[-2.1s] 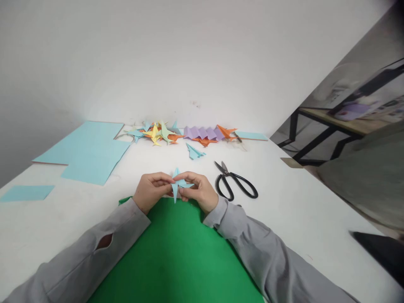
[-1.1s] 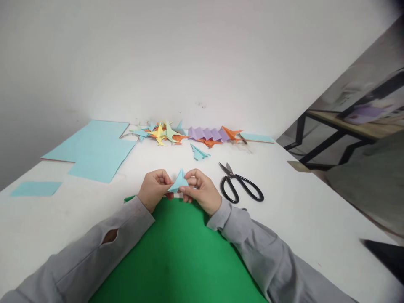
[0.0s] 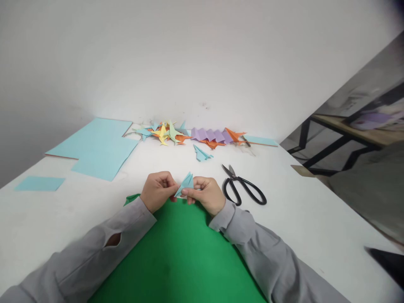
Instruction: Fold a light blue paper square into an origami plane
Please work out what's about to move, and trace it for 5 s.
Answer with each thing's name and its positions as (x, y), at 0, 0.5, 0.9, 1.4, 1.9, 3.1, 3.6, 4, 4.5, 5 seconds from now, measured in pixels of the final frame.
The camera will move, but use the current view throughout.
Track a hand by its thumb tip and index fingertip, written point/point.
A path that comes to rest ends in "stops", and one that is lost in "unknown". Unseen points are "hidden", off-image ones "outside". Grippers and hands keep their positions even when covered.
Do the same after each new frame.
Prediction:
light blue folded paper: (186, 184) (188, 181) (187, 183) (186, 182) (186, 182) (188, 178) (188, 178) (185, 183) (191, 186) (195, 186)
left hand: (186, 188)/(172, 190) (188, 188)/(180, 182) (186, 183)/(182, 184) (182, 176)/(182, 184) (185, 180)/(181, 189) (191, 186)/(182, 193) (190, 189)/(183, 194) (188, 188)/(182, 196) (189, 195)/(184, 201) (192, 189)/(189, 201)
right hand: (180, 193)/(186, 193) (181, 191)/(188, 193) (188, 178)/(186, 188) (181, 188)/(186, 191) (182, 189)/(185, 193) (185, 184)/(188, 190) (185, 182)/(186, 192) (186, 179)/(185, 192) (182, 187)/(185, 193) (185, 182)/(189, 190)

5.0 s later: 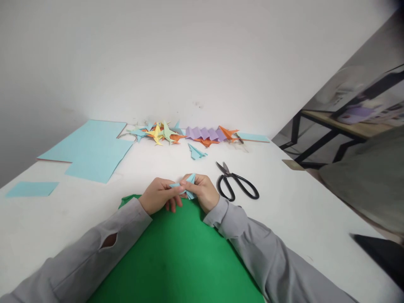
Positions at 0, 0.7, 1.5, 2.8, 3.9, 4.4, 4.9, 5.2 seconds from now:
light blue folded paper: (189, 184) (184, 176) (183, 179) (183, 177) (186, 175) stops
left hand: (186, 187)/(184, 199) (178, 178)/(178, 187) (180, 185)/(180, 179) (183, 183)/(178, 181) (182, 184)/(177, 181) (182, 184)/(180, 181) (181, 181)/(181, 184) (184, 185)/(181, 189)
right hand: (179, 181)/(183, 189) (178, 181)/(181, 183) (182, 181)/(181, 180) (179, 182)/(181, 180) (180, 177)/(183, 187) (179, 179)/(181, 186) (178, 179)/(183, 187) (179, 179)/(183, 190)

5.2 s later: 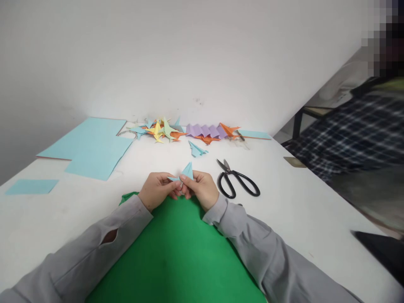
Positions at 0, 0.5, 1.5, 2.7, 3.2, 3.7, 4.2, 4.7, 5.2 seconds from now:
light blue folded paper: (187, 172) (188, 171) (183, 173) (183, 173) (182, 173) (180, 170) (177, 172) (175, 176) (176, 176)
left hand: (184, 182)/(182, 187) (182, 179)/(183, 187) (180, 178)/(178, 186) (178, 173)/(178, 187) (181, 179)/(177, 186) (176, 172)/(177, 175) (177, 176)/(174, 173) (178, 179)/(176, 185) (179, 181)/(178, 186)
right hand: (179, 176)/(183, 187) (179, 174)/(184, 186) (178, 178)/(181, 186) (178, 178)/(182, 187) (184, 170)/(184, 184) (182, 178)/(182, 175) (183, 181)/(181, 168) (179, 182)/(183, 180) (179, 184)/(181, 171)

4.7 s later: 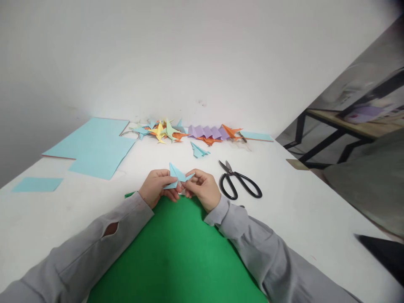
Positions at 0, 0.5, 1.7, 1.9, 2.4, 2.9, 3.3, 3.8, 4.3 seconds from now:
left hand: (180, 179)/(178, 185) (181, 181)/(180, 186) (182, 177)/(177, 183) (184, 179)/(179, 184) (180, 175)/(177, 163) (181, 176)/(180, 180) (181, 175)/(175, 171) (178, 173)/(171, 174) (179, 174)/(173, 174)
right hand: (181, 182)/(185, 180) (181, 184)/(183, 171) (184, 176)/(185, 176) (185, 171)/(186, 177) (182, 177)/(186, 171) (185, 172)/(187, 177) (183, 175)/(187, 167) (182, 174)/(184, 179) (188, 169)/(186, 175)

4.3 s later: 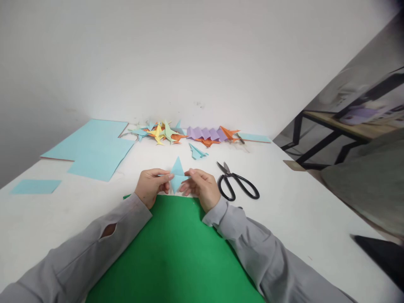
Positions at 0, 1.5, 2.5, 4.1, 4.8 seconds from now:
light blue folded paper: (177, 175) (178, 183) (161, 169) (169, 176) (168, 175)
black scissors: (234, 180) (234, 180) (232, 182) hidden (195, 216)
left hand: (177, 176)/(172, 176) (179, 182)/(176, 182) (165, 172)/(159, 174) (171, 177)/(169, 180) (171, 176)/(169, 179)
right hand: (186, 171)/(184, 176) (183, 175)/(183, 183) (230, 186)/(233, 177) unknown

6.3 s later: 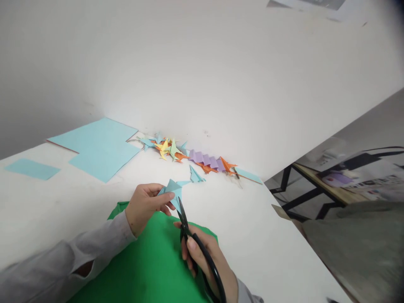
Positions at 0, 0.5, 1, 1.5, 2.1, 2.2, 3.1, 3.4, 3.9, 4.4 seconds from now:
light blue folded paper: (174, 190) (186, 182) (184, 183) (182, 183) stops
black scissors: (191, 241) (201, 234) (198, 235) (196, 233) stops
left hand: (177, 194)/(175, 199) (191, 186)/(188, 195) (185, 188)/(184, 199) (184, 188)/(182, 199) (184, 187)/(182, 199) stops
right hand: (186, 236)/(174, 229) (196, 224)/(180, 221) (192, 225)/(178, 222) (191, 225)/(177, 225) (190, 226)/(176, 227) (189, 226)/(176, 226) (187, 229)/(179, 238) (186, 228)/(179, 240) (186, 228)/(180, 243) (187, 226)/(176, 233)

